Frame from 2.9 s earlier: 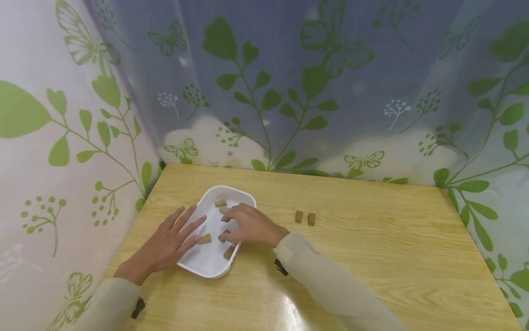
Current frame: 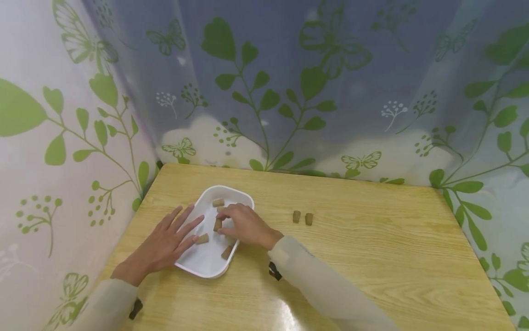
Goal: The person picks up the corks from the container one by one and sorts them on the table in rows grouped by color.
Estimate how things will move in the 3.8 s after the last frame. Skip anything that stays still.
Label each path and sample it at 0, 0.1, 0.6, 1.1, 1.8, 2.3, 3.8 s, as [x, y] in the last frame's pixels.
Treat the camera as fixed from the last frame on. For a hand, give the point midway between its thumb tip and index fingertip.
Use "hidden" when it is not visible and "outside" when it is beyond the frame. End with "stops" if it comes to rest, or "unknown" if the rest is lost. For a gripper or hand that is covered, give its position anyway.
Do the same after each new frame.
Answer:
brown cork: [218, 224] [218, 223] [228, 221] [242, 215] [262, 212] [279, 209] [321, 209]
right hand: [221, 221] [221, 220] [229, 216] [243, 213] [262, 210] [278, 206] [319, 205]

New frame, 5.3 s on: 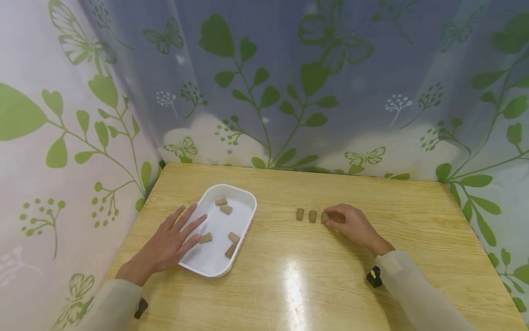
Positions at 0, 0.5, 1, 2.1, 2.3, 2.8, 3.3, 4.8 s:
right hand: [322, 214] [322, 215] [323, 215] [320, 206] [316, 203] [296, 198] [280, 198] [242, 207]

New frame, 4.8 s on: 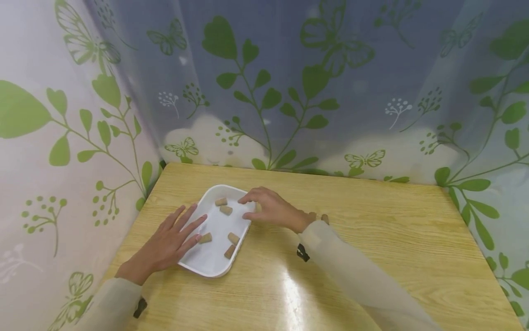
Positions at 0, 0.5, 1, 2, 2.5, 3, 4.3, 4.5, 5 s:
right hand: [242, 207] [237, 210] [233, 214] [232, 223] [233, 226] [233, 230] [230, 234] [230, 232] [228, 227]

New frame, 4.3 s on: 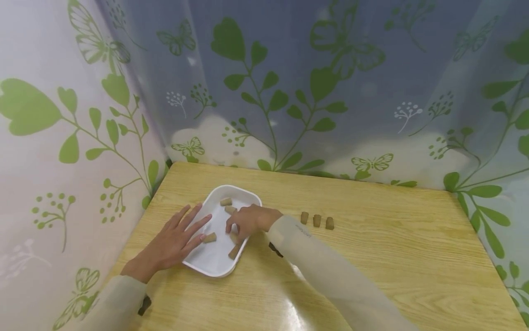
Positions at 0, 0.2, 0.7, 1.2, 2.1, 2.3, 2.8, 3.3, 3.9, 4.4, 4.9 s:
light tan cork: [234, 238] [232, 237] [230, 232] [233, 224] [257, 212] [265, 209] [286, 206] [311, 209] [332, 215] [341, 221] [342, 224]
right hand: [235, 234] [235, 232] [232, 228] [235, 222] [257, 211] [266, 207] [285, 204] [309, 206] [329, 211] [338, 217] [339, 220]

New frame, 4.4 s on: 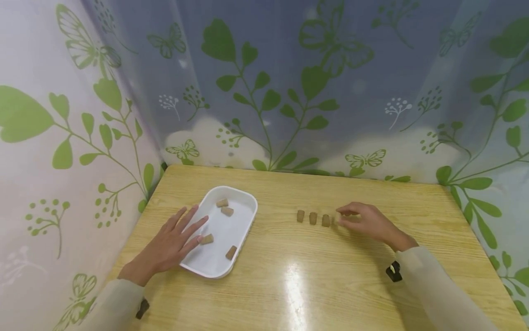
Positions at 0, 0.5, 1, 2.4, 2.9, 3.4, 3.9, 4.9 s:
right hand: [334, 213] [335, 217] [334, 218] [334, 218] [335, 218] [336, 214] [328, 204] [286, 201]

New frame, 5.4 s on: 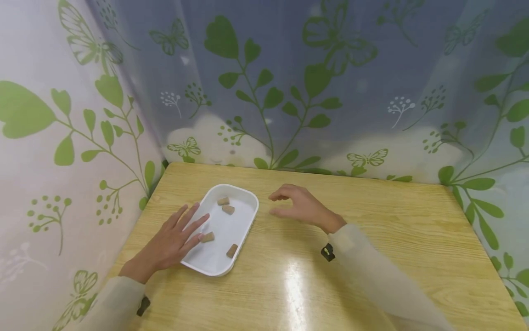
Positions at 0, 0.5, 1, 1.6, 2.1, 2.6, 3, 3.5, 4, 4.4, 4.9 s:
brown cork: [232, 250] [232, 250] [232, 250] [232, 250] [232, 250] [232, 250] [232, 250] [229, 246] [225, 243] [224, 238] [231, 231]
right hand: [270, 203] [247, 212] [232, 219] [229, 229] [228, 235] [232, 240] [234, 243] [234, 243] [229, 238] [227, 234] [232, 227]

